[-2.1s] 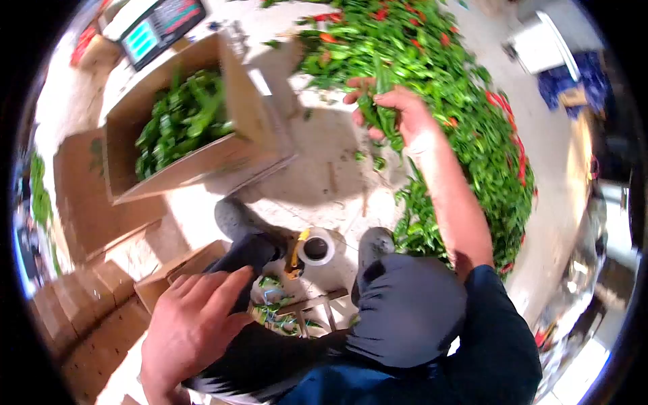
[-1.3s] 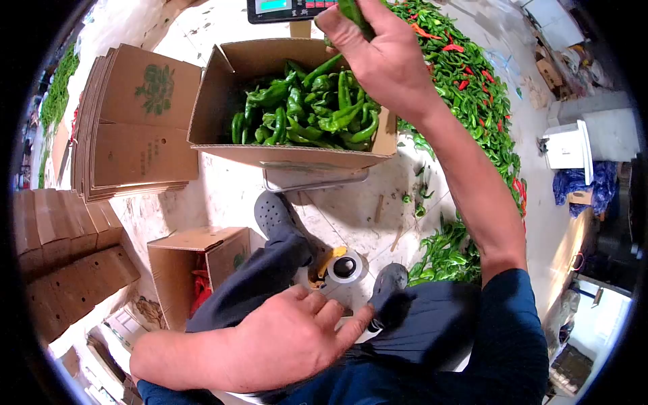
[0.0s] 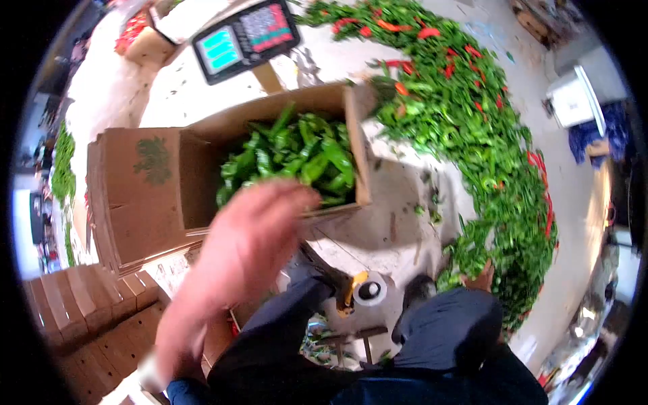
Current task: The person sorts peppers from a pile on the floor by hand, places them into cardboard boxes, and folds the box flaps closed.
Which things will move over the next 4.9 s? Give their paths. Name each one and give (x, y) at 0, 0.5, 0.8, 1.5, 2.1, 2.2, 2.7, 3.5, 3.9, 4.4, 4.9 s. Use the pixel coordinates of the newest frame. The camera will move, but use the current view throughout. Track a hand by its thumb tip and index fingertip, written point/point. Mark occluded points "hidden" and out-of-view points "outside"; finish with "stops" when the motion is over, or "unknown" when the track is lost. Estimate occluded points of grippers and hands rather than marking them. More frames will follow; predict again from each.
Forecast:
handful of green peppers: hidden (470, 271) (484, 262) (521, 253) (405, 176) (310, 194) (211, 132) hidden hidden hidden hidden
thin green pepper: hidden hidden hidden hidden hidden hidden (357, 335) (416, 300) hidden hidden hidden
left hand: (295, 235)/(312, 197) (291, 167)/(319, 154) (392, 271)/(405, 260) (397, 323)/(415, 297) (340, 386)/(334, 348) (313, 360)/(296, 290) (331, 349)/(341, 330) (428, 292)/(428, 282) (424, 310)/(424, 298) (461, 292)/(470, 276) (467, 283)/(484, 266)
right hand: (461, 276)/(489, 256) (469, 270)/(491, 257) (480, 270)/(489, 261) (521, 245)/(520, 226) (378, 169)/(332, 121) (277, 193)/(248, 144) (188, 150)/(182, 110) (494, 271)/(512, 259) (483, 313)/(502, 311) (481, 299)/(499, 293) (480, 300)/(497, 285)

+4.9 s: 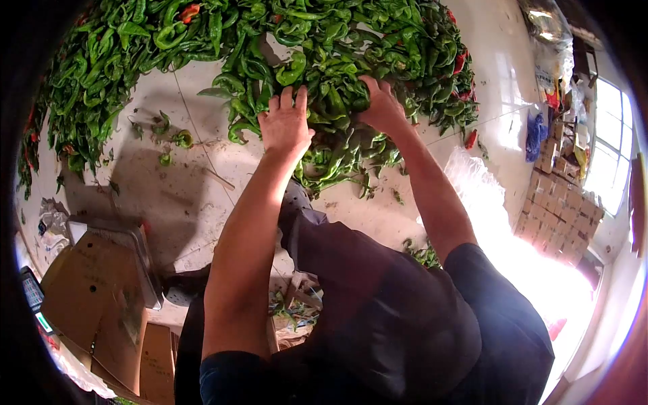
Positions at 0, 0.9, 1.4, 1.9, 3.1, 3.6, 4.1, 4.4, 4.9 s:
left hand: (307, 130)/(301, 89) (301, 156)/(289, 126) (298, 158)/(288, 128) (298, 157)/(288, 126) (297, 158)/(286, 130) (305, 160)/(283, 125) (318, 153)/(280, 133) (320, 162)/(296, 139) (337, 164)/(302, 128)
right hand: (362, 116)/(363, 76) (361, 132)/(366, 98) (392, 118)/(395, 103) (436, 115)/(415, 109) (391, 251)/(380, 236) (382, 183)/(408, 166) (366, 144)/(405, 112) (387, 124)/(399, 105) (357, 123)/(367, 89)

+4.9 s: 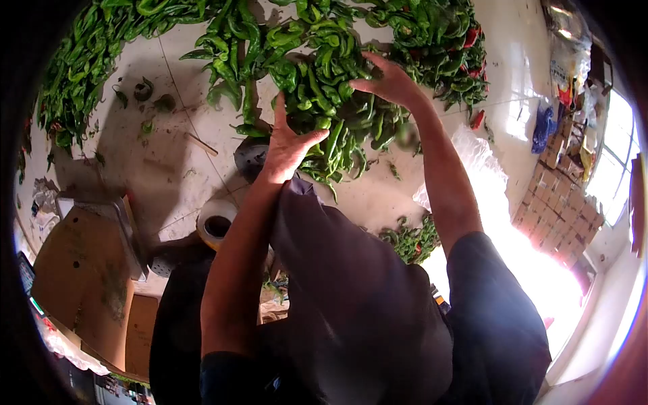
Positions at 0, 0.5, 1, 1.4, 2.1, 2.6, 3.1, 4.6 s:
single green pepper: hidden hidden (305, 103) (379, 195) (381, 212) hidden hidden hidden
large bunch of green peppers: (322, 96) (310, 96) (304, 93) (330, 108) (321, 108) (323, 119) (318, 62) hidden
left hand: (326, 130)/(290, 89) (326, 129)/(291, 94) (319, 130)/(291, 100) (317, 130)/(292, 94) (315, 126)/(286, 99) (320, 134)/(300, 103) (294, 158)/(237, 57) (99, 362)/(85, 361)
right hand: (353, 87)/(367, 52) (330, 111)/(340, 61) (311, 113)/(323, 109) (394, 194)/(397, 171) (339, 119)/(339, 81) (323, 149)/(322, 99) (323, 160)/(326, 19) unknown

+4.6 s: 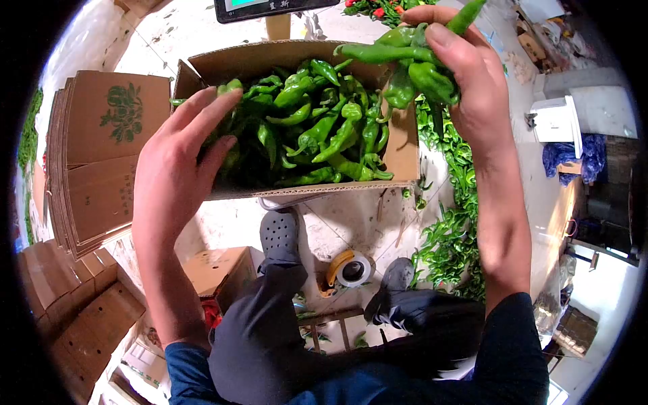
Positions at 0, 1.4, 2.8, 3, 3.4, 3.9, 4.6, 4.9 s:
large bunch of green peppers: (415, 66) (319, 115) (329, 132) stops
left hand: (218, 138)/(232, 90) (96, 181)/(85, 158) (362, 182)/(362, 151) (388, 274)/(393, 236) (376, 339)/(375, 299) (349, 339)/(345, 294) (177, 246)/(170, 224) (165, 173)/(161, 149)
right hand: (428, 29)/(408, 22) (347, 100)/(348, 39) (408, 320)/(419, 315) (406, 316)/(415, 313) (410, 310)/(417, 308) (420, 314)/(424, 313) (455, 264)/(454, 260) (461, 171)/(457, 156)

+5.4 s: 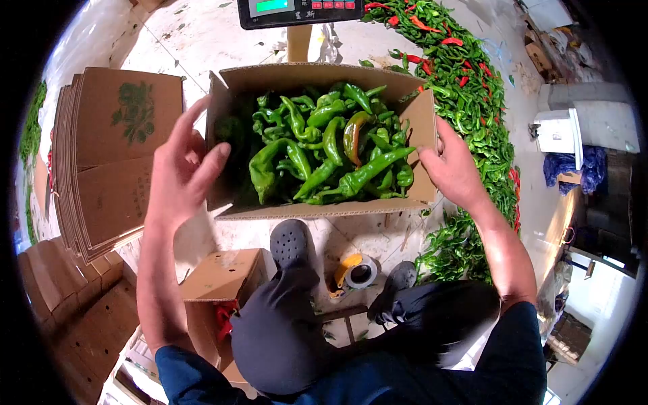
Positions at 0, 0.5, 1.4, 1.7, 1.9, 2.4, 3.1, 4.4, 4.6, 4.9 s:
open cardboard box of green peppers: (320, 142) (320, 147) (325, 160) (314, 149) (314, 148) (325, 150) (317, 152) (313, 156) (312, 154) (309, 152)
left hand: (218, 149)/(205, 101) (210, 159)/(217, 124) (187, 188)/(188, 145) (214, 180)/(214, 149) (213, 172)/(206, 142) (294, 207)/(296, 130) (349, 189)/(366, 133) (346, 183)/(356, 131) (345, 177)/(360, 132) (345, 178)/(334, 126)
right hand: (426, 148)/(421, 118) (431, 141)/(429, 108) (453, 128)/(450, 82) (416, 128)/(416, 92) (420, 128)/(416, 97) (410, 126)/(413, 96) (361, 155)/(360, 103) (353, 161)/(351, 113) (352, 158)/(347, 112) (354, 159)/(353, 110)

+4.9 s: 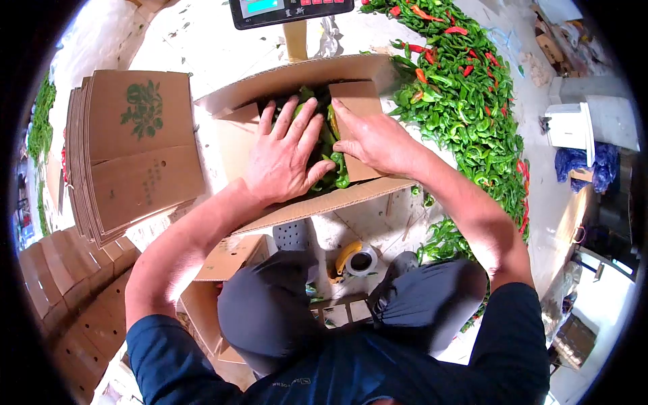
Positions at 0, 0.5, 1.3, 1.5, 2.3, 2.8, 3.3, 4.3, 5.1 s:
open cardboard box of green peppers: (302, 142) (301, 144) (298, 141) (301, 150) (292, 157) (291, 155) (293, 154) (306, 150) (306, 143)
left hand: (329, 165)/(318, 117) (332, 164)/(331, 106) (324, 192)/(340, 148) (323, 193)/(338, 148) (265, 179)/(267, 151) (216, 126)/(210, 116) (183, 163)/(180, 158) (319, 100)/(306, 76) (324, 153)/(334, 105)
right hand: (338, 147)/(339, 100) (337, 145)/(337, 100) (347, 139)/(326, 67) (348, 140)/(327, 76) (351, 139)/(325, 105) (348, 141)/(321, 91) (350, 139)/(323, 95) (354, 139)/(329, 119) (342, 199)/(341, 133)

